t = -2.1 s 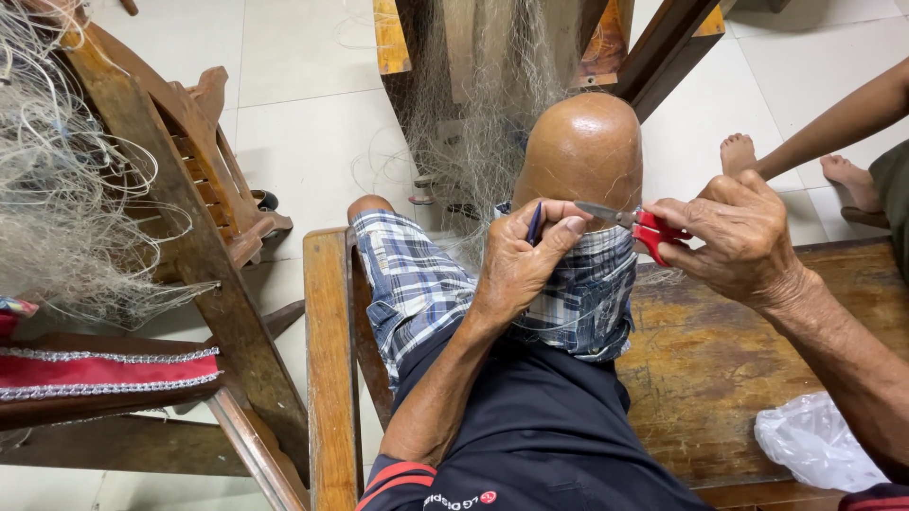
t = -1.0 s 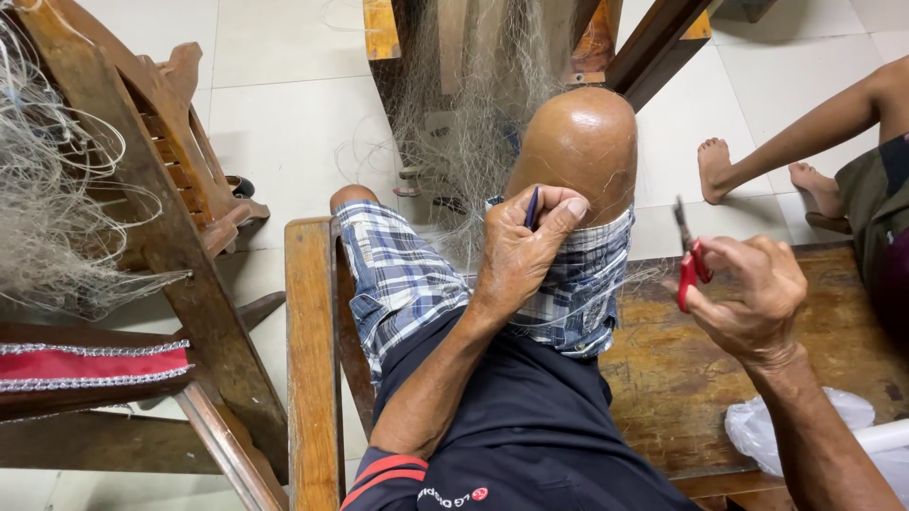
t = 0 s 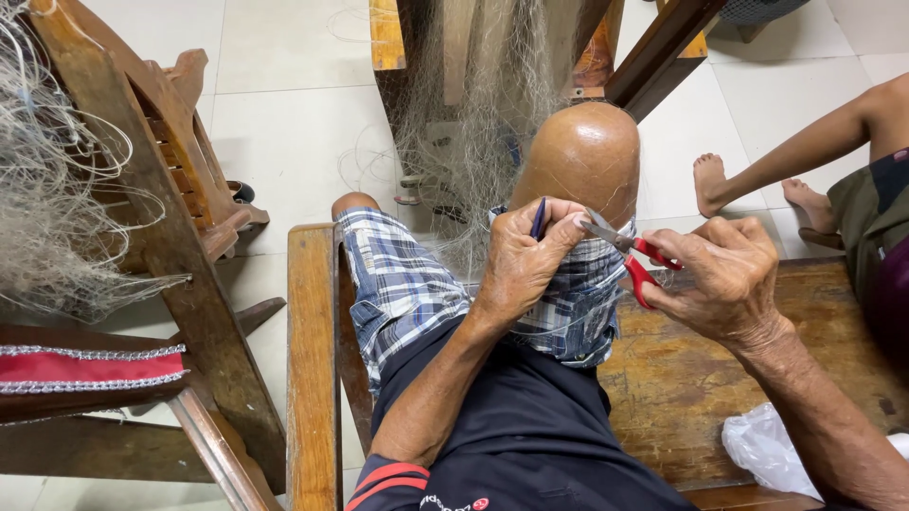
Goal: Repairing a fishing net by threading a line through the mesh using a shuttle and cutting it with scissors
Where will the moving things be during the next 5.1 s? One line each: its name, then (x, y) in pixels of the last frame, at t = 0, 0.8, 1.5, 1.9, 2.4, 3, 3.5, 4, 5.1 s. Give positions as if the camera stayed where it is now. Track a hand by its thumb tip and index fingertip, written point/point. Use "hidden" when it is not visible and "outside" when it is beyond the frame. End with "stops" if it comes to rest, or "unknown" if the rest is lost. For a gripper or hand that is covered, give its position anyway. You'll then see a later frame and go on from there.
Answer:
red-handled scissors: (628, 246) (634, 248) (671, 288) (673, 333) (669, 331) (669, 328) (680, 334) (715, 355) (715, 355)
blue netting shuttle: (538, 219) (533, 216) (510, 227) (495, 225) (509, 244) (534, 215) (466, 197) (480, 215) (449, 178)
nylon fishing net with weighted line: (473, 131) (470, 131) (463, 135) (463, 135) (463, 135) (465, 140) (479, 127) (491, 125) (497, 123)
left hand: (584, 218)/(586, 224) (581, 215)/(580, 227) (552, 223)/(542, 178) (546, 228)/(515, 168) (557, 223)/(545, 182) (567, 207)/(577, 201) (505, 184)/(506, 173) (514, 204)/(513, 191) (475, 164)/(469, 181)
right hand: (638, 257)/(649, 238) (636, 288)/(670, 228) (667, 297)/(696, 282) (672, 339)/(699, 325) (673, 339)/(696, 327) (671, 342)/(692, 336) (660, 346)/(679, 350) (671, 311)/(686, 305) (665, 286)/(672, 279)

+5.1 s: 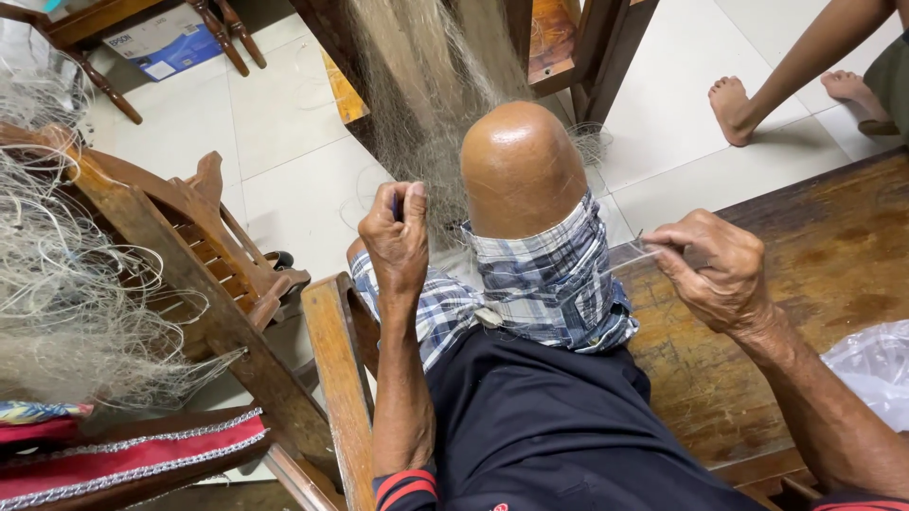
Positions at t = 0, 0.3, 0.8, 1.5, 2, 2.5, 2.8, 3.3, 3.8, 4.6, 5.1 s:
blue netting shuttle: (398, 206) (382, 205) (351, 203) (368, 285) (490, 305) (313, 202) (170, 122) (96, 94) (194, 134) (296, 260) hidden
nylon fishing net with weighted line: (433, 139) (431, 142) (432, 146) (417, 147) (416, 145) (417, 142) (409, 129) (410, 116) (431, 114) (422, 147) (427, 148)
left hand: (417, 186)/(419, 203) (397, 185)/(399, 205) (358, 183)/(362, 199) (387, 264)/(388, 254) (511, 282)/(511, 280) (336, 166)/(326, 163) (192, 71)/(195, 109) (116, 53)/(126, 117) (216, 103)/(208, 153) (309, 251)/(309, 246) (337, 261)/(341, 250)
right hand: (647, 246)/(651, 238) (650, 242)/(656, 235) (605, 264)/(607, 255) (577, 280)/(573, 277) (544, 299)/(540, 296) (605, 98)/(617, 99) outside/(639, 13) outside outside (655, 189)/(652, 153) (673, 215)/(664, 204)

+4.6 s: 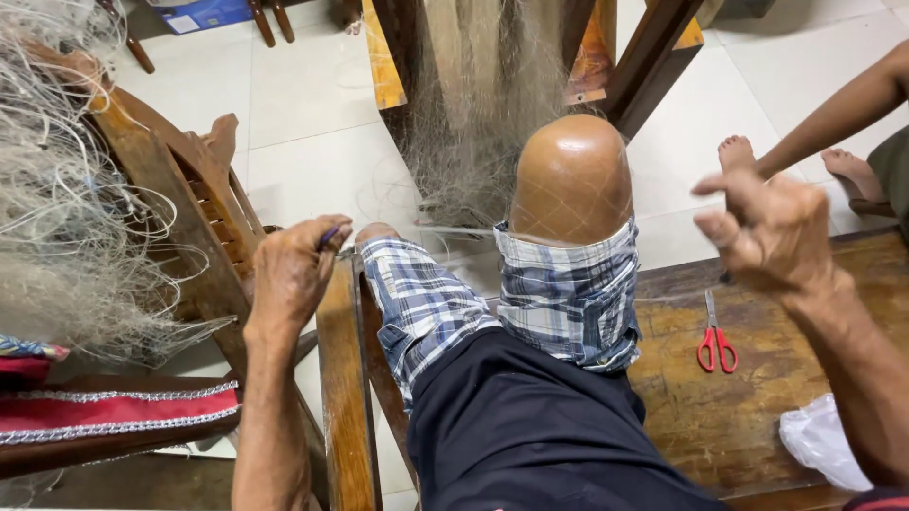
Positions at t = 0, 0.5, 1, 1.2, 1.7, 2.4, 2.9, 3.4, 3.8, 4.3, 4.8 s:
blue netting shuttle: (328, 237) hidden hidden hidden (458, 322) (356, 303) (306, 291) (351, 286) (343, 298) (527, 103) (422, 74)
nylon fishing net with weighted line: (476, 148) (475, 149) (473, 145) (476, 147) (480, 144) (476, 145) (477, 145) (475, 144) (471, 141) (480, 127) (482, 134)
left hand: (343, 230)/(343, 225) (362, 246)/(369, 235) (358, 254)/(362, 250) (384, 263)/(374, 242) (499, 326)/(508, 302) (394, 288)/(410, 291) (335, 271)/(351, 260) (358, 274)/(369, 276) (386, 304)/(371, 289) (585, 110)/(514, 143) (449, 80)/(448, 93)
right hand: (710, 226)/(701, 192) (709, 255)/(700, 244) (632, 338)/(614, 343) (602, 350)/(592, 347) (553, 363)/(544, 357) (573, 424)/(549, 407) (558, 321)/(520, 310) (579, 362)/(525, 354) (594, 435)/(546, 380) (658, 178)/(629, 171) (608, 138)/(598, 149)

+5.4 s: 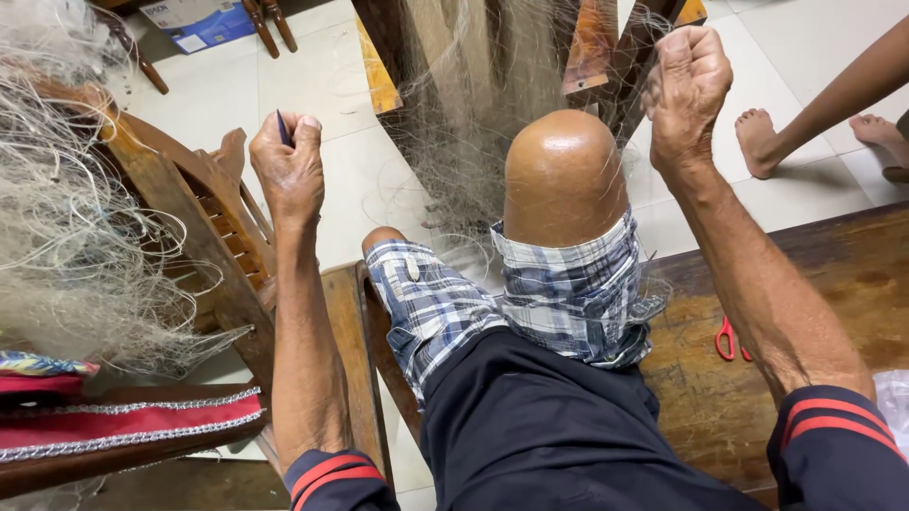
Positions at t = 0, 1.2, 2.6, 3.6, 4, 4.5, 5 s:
blue netting shuttle: (284, 129) (283, 197) (427, 152) (328, 220) (329, 232) (397, 238) (493, 147)
nylon fishing net with weighted line: (473, 139) (475, 132) (486, 132) (475, 143) (473, 141) (479, 136) (477, 114)
left hand: (308, 115)/(308, 142) (299, 184)/(303, 197) (463, 140)/(461, 167) (359, 192)/(362, 217) (333, 215)/(336, 244) (403, 242)/(398, 259) (537, 150)/(519, 113)
right hand: (673, 29)/(664, 50) (685, 16)/(680, 38) (699, 15)/(694, 36) (688, 54)/(690, 60) (703, 39)/(708, 46) stops

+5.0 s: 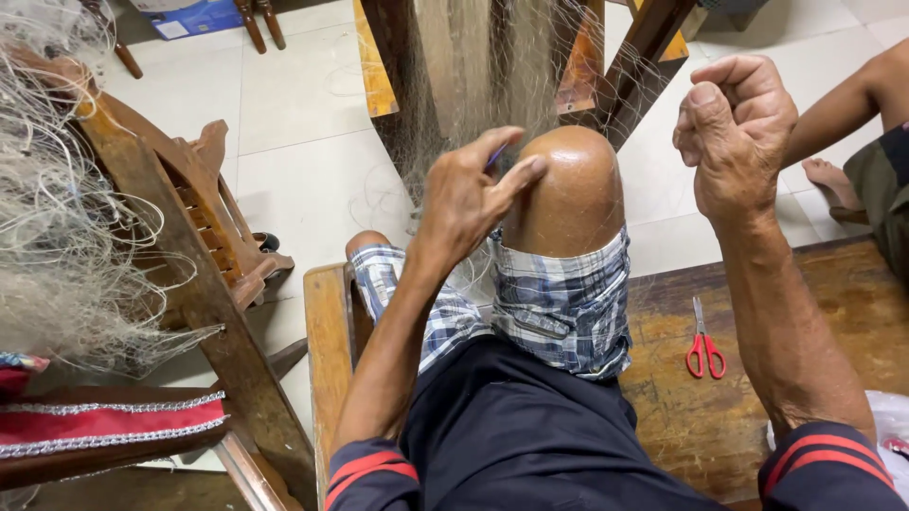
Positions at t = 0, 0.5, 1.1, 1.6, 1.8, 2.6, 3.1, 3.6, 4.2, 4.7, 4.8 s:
blue netting shuttle: (496, 158) (471, 189) (354, 193) (327, 187) (328, 187) (337, 194) (350, 204) (436, 190) (484, 195) (481, 235) (477, 239)
nylon fishing net with weighted line: (480, 125) (489, 134) (476, 142) (469, 146) (469, 147) (463, 158) (456, 154) (451, 137) (460, 141) (471, 151) (470, 147)
left hand: (540, 164)/(521, 128) (517, 192)/(494, 215) (374, 182)/(368, 207) (344, 184)/(335, 206) (341, 186)/(333, 205) (353, 187)/(348, 202) (375, 194)/(366, 166) (480, 181)/(484, 158) (527, 195)/(504, 147) (506, 229)/(506, 234) (501, 229)/(501, 237)
right hand: (696, 78)/(704, 77) (703, 77)/(704, 78) (665, 94)/(681, 84) (651, 107)/(665, 103) (651, 112)/(662, 107) (579, 101)/(563, 81) (532, 99)/(523, 97) (531, 100)/(514, 95) (617, 77)/(575, 65) (653, 241)/(649, 202) (659, 270)/(660, 233)

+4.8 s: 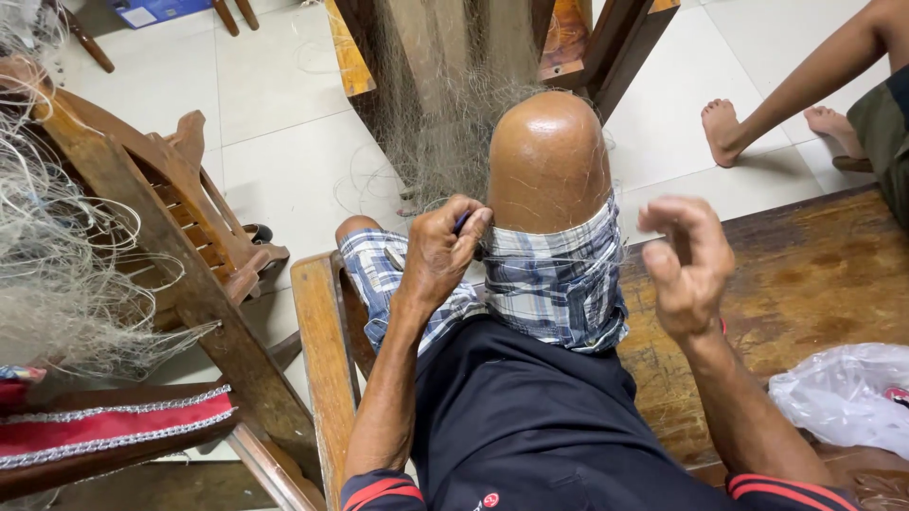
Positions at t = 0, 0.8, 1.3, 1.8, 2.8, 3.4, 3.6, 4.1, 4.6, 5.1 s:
blue netting shuttle: (462, 221) (395, 262) (367, 256) (384, 252) hidden (335, 181) (345, 179) (326, 211) (436, 251) (326, 283)
left hand: (486, 209)/(487, 218) (428, 242)/(430, 260) (386, 236)/(395, 250) (396, 236)/(401, 248) (487, 175)/(491, 200) (353, 166)/(349, 193) (364, 168)/(361, 190) (360, 189)/(350, 170) (480, 246)/(464, 233) (335, 252)/(363, 250)
right hand: (651, 243)/(651, 203) (535, 311)/(518, 251) (488, 314)/(478, 321) (485, 319)/(471, 316) (474, 332)/(445, 326) (460, 356)/(439, 350) (465, 345)/(446, 340) (452, 344)/(441, 341) (474, 378)/(455, 343) (489, 353)/(462, 348)

